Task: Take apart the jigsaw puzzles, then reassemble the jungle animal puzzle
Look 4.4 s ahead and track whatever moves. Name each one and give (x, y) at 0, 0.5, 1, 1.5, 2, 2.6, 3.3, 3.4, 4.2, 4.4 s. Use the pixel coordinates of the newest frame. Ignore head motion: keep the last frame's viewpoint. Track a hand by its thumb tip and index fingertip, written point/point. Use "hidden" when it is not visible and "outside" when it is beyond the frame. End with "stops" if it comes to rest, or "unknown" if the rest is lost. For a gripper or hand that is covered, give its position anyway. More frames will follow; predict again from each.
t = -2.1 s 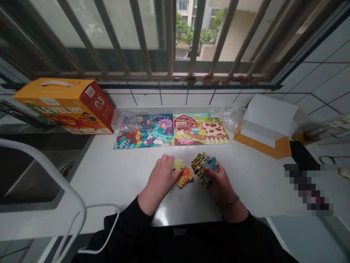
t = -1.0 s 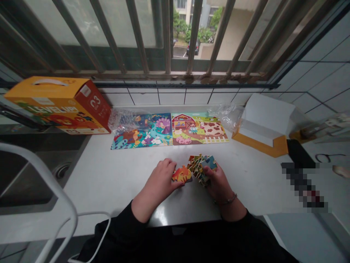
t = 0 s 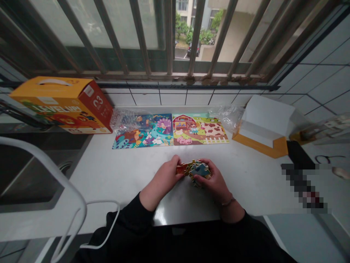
stack of colorful jigsaw pieces: (198, 171) (192, 175) (189, 178) (195, 182) (189, 179) (189, 178) (189, 181) (189, 180) (192, 177) (191, 176)
left hand: (182, 175)/(181, 167) (179, 177)/(186, 170) (190, 191)/(189, 169) (194, 193)/(193, 173) (194, 192)/(192, 168) (187, 190)/(188, 167) (189, 191)/(190, 167) (188, 189)/(190, 171) (194, 190)/(193, 164) (196, 192)/(193, 164)
right hand: (193, 177)/(198, 163) (186, 186)/(191, 168) (185, 190)/(187, 167) (195, 192)/(200, 167) (185, 196)/(190, 163) (186, 192)/(190, 167) (185, 193)/(189, 166) (185, 191)/(188, 169) (183, 190)/(193, 162) (186, 190)/(192, 164)

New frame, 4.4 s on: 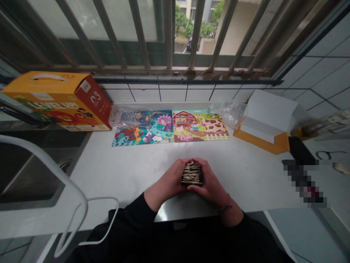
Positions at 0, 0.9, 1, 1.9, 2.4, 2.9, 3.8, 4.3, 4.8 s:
left hand: (197, 189)/(194, 161) (195, 186)/(194, 162) (194, 184)/(194, 162) (192, 183)/(195, 162) (193, 188)/(194, 163) (192, 187)/(192, 162) (184, 171)/(189, 160) (185, 175)/(183, 175) (176, 175)/(178, 177)
right hand: (187, 186)/(193, 161) (191, 184)/(194, 162) (192, 181)/(194, 161) (202, 173)/(196, 162) (193, 184)/(198, 161) (191, 186)/(195, 164) (191, 182)/(195, 165) stops

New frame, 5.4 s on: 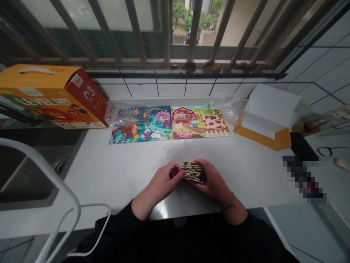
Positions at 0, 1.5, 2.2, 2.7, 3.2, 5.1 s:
stack of colorful jigsaw pieces: (194, 172) (194, 174) (199, 164) (194, 165) (190, 166) (126, 121)
clear plastic bag: (120, 114) (123, 114) (184, 150) (193, 173) (200, 177) (137, 123)
left hand: (184, 172)/(179, 176) (147, 128)/(144, 121) (185, 173)/(190, 171) (206, 209)/(211, 209) (192, 185)/(187, 179) (136, 123)/(121, 116)
right hand: (190, 181)/(193, 164) (186, 184)/(191, 166) (191, 170)/(199, 154) unknown

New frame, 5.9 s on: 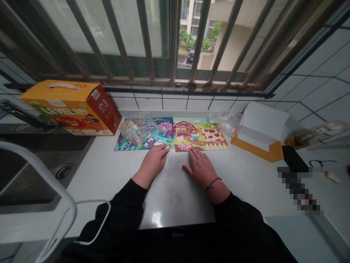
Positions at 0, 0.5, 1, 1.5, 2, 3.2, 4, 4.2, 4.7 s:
stack of colorful jigsaw pieces: (130, 131) (130, 131) (126, 127) (120, 125) (126, 126) (137, 125) (139, 128) stops
clear plastic bag: (138, 129) (138, 129) (133, 125) (112, 115) (121, 116) (145, 127) stops
blue forest animal puzzle: (145, 134) (145, 134) (145, 134) (145, 134) (146, 164) (149, 185) (180, 186) (183, 186) (187, 185)
left hand: (165, 154)/(170, 150) (164, 152)/(163, 145) (143, 131)/(134, 118) (99, 112)/(103, 114) (117, 106)/(114, 109) (141, 144)/(141, 128) (150, 170)/(151, 173) (155, 170)/(153, 172) (165, 164)/(161, 164)
right hand: (184, 165)/(189, 150) (185, 162)/(189, 148) (184, 162)/(185, 149) (144, 165)/(150, 145) (142, 217)/(146, 185) (167, 192)/(164, 172) (216, 180)/(215, 173) (220, 174)/(219, 168) (208, 166)/(207, 166)

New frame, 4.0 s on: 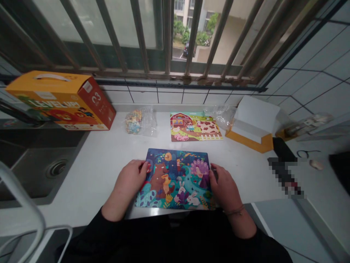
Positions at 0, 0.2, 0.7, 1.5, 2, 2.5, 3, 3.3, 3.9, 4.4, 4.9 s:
bunch of blue and purple jigsaw pieces: hidden hidden hidden hidden (205, 157) (214, 150) (185, 169) (185, 168) (184, 166) stops
dark blue jigsaw piece: hidden hidden hidden hidden (161, 154) (182, 170) hidden hidden hidden hidden hidden
left hand: (147, 163)/(147, 167) (152, 163)/(149, 166) (161, 156)/(157, 158) (159, 154)/(157, 152) (160, 155)/(155, 147) (179, 174)/(180, 167) (178, 165)/(176, 160) (178, 166)/(174, 159) (173, 161)/(169, 155) (179, 168)/(176, 160) (176, 162)/(172, 158)
right hand: (211, 171)/(210, 165) (215, 165)/(214, 160) (203, 157)/(202, 158) (200, 158)/(201, 156) (204, 157)/(205, 154) (210, 152)/(212, 149) (186, 170)/(187, 166) (188, 167)/(188, 166) (192, 163)/(195, 166) (188, 172)/(191, 172) (192, 172)/(192, 163)

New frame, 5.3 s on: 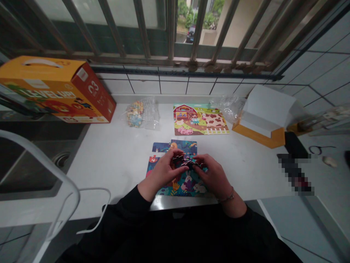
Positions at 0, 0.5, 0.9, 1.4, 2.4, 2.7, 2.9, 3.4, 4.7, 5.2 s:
bunch of blue and purple jigsaw pieces: (186, 161) (188, 160) (190, 161) (189, 162) (190, 162) (192, 162) (190, 162) (189, 164) (193, 164) (194, 165)
left hand: (186, 168)/(183, 155) (180, 160)/(180, 155) (183, 162)/(180, 153) (180, 167)/(187, 160) (181, 163)/(187, 161) (182, 164)/(190, 159) (180, 160)/(185, 155) (181, 166)/(187, 161) (166, 147)/(165, 137) (160, 152)/(157, 146)
right hand: (195, 166)/(193, 160) (196, 167)/(196, 162) (198, 164)/(199, 162) (193, 168)/(193, 159) (191, 164)/(195, 161) (190, 166)/(193, 162) (190, 167)/(192, 161) (189, 169)/(185, 164) (191, 168)/(192, 161) (191, 168)/(192, 161)

